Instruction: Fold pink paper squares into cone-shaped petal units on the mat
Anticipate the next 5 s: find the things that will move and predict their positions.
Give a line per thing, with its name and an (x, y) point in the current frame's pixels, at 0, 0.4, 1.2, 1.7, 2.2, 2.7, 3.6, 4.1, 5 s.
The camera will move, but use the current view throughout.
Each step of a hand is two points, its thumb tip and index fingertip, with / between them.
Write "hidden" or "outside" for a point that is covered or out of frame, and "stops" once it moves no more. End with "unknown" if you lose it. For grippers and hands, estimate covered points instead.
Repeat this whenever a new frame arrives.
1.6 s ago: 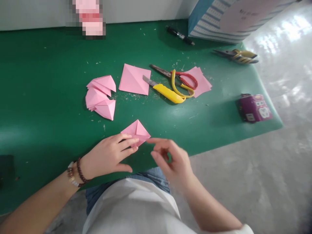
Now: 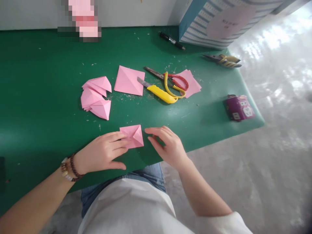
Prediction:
left hand: (127, 165)/(131, 149) (127, 166)/(133, 151) (131, 165)/(137, 152) (130, 167)/(136, 151) (130, 168)/(137, 151) (130, 169)/(135, 153) (132, 172)/(137, 151) (131, 172)/(137, 152) (129, 150)/(129, 147)
right hand: (151, 136)/(146, 134) (137, 136)/(136, 136) (136, 135)/(136, 136) (136, 136)/(136, 136) (138, 136)/(138, 134) (137, 147)/(138, 145) (149, 155)/(144, 156) (154, 145)/(151, 144) (139, 140)/(138, 135)

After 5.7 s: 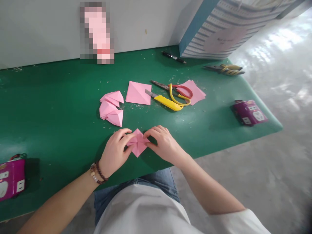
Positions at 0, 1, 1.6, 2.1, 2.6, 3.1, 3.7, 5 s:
left hand: (130, 143)/(136, 135) (131, 139)/(127, 124) (133, 141)/(132, 132) (133, 141)/(133, 140) (133, 137)/(131, 141) (135, 138)/(133, 140) (132, 139)/(136, 139) (134, 140)/(137, 137)
right hand: (146, 142)/(144, 141) (146, 148)/(146, 149) (143, 139)/(139, 129) (141, 137)/(138, 135) (144, 138)/(141, 133) (143, 140)/(140, 136) (141, 144)/(133, 142) (144, 142)/(140, 143)

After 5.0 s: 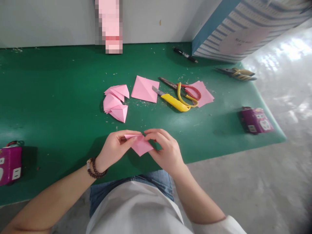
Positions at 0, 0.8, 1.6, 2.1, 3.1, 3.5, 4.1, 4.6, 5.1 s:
folded pink paper piece: (140, 144) (144, 143) (141, 144) (144, 146) (143, 150) (142, 146) (140, 146) (140, 143) (141, 141)
left hand: (139, 137)/(142, 135) (140, 144)/(144, 137) (140, 140)/(140, 148) (144, 144)/(145, 150) (143, 143)/(144, 147) (140, 141)/(142, 141) (136, 139)/(139, 135) (140, 138)/(138, 133) (140, 145)/(138, 130)
right hand: (148, 141)/(144, 141) (149, 142)/(144, 139) (142, 135)/(139, 133) (142, 138)/(139, 138) (147, 142)/(139, 147) (151, 146)/(137, 137) (140, 138)/(138, 132) (149, 140)/(141, 137) (150, 140)/(140, 129)

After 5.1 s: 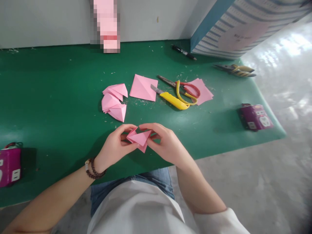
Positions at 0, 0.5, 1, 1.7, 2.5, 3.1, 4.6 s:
folded pink paper piece: (140, 140) (140, 140) (137, 143) (136, 139) (138, 142) (138, 140) (137, 146)
left hand: (139, 144)/(137, 129) (140, 141)/(139, 127) (130, 140)/(136, 128) (131, 139)/(135, 124) (134, 141)/(136, 135) (134, 137)/(137, 126) (133, 136)/(133, 135)
right hand: (149, 139)/(138, 128) (144, 131)/(139, 130) (139, 136)/(137, 134) (142, 136)/(135, 129) (141, 134)/(138, 134) (140, 136)/(138, 135) (143, 138)/(136, 139)

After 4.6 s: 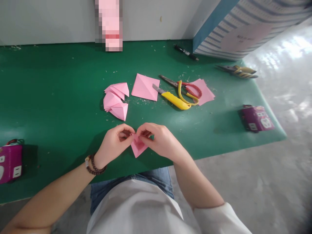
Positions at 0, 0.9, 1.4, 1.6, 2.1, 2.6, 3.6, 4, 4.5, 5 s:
folded pink paper piece: (138, 145) (141, 145) (138, 142) (138, 143) (139, 144) (135, 140) (138, 138) (139, 138) (135, 131) (138, 133)
left hand: (135, 135)/(135, 134) (137, 135)/(134, 136) (131, 134)/(134, 132) (133, 135)/(134, 134) (133, 137)/(136, 133) (131, 132)/(134, 131) (135, 134)/(133, 125) (136, 133)/(134, 127) (131, 131)/(127, 127) (138, 135)/(134, 127)
right hand: (145, 137)/(138, 138) (143, 139)/(135, 133) (147, 140)/(139, 126) (145, 144)/(137, 128) (147, 135)/(140, 127) (143, 139)/(138, 130) (152, 136)/(145, 138) (146, 131)/(142, 130) (143, 135)/(142, 124) (149, 131)/(143, 129)

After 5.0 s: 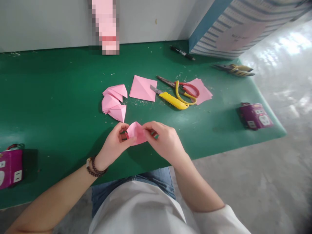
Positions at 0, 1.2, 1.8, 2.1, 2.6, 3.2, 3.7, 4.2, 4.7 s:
folded pink paper piece: (136, 134) (137, 143) (137, 140) (138, 140) (139, 143) (139, 145) (136, 146) (137, 145) (134, 147)
left hand: (137, 136)/(132, 128) (131, 140)/(140, 123) (133, 139)/(135, 142) (134, 138)/(138, 136) (137, 139)/(137, 135) (132, 138)/(136, 139) (130, 138)/(131, 140) (132, 137)/(132, 138) (130, 137)/(133, 138)
right hand: (148, 132)/(141, 130) (142, 138)/(137, 131) (139, 141)/(136, 137) (143, 137)/(139, 138) (143, 135)/(139, 138) (139, 136)/(137, 139) (138, 149)/(133, 133) (140, 136)/(136, 138) (142, 139)/(136, 143)

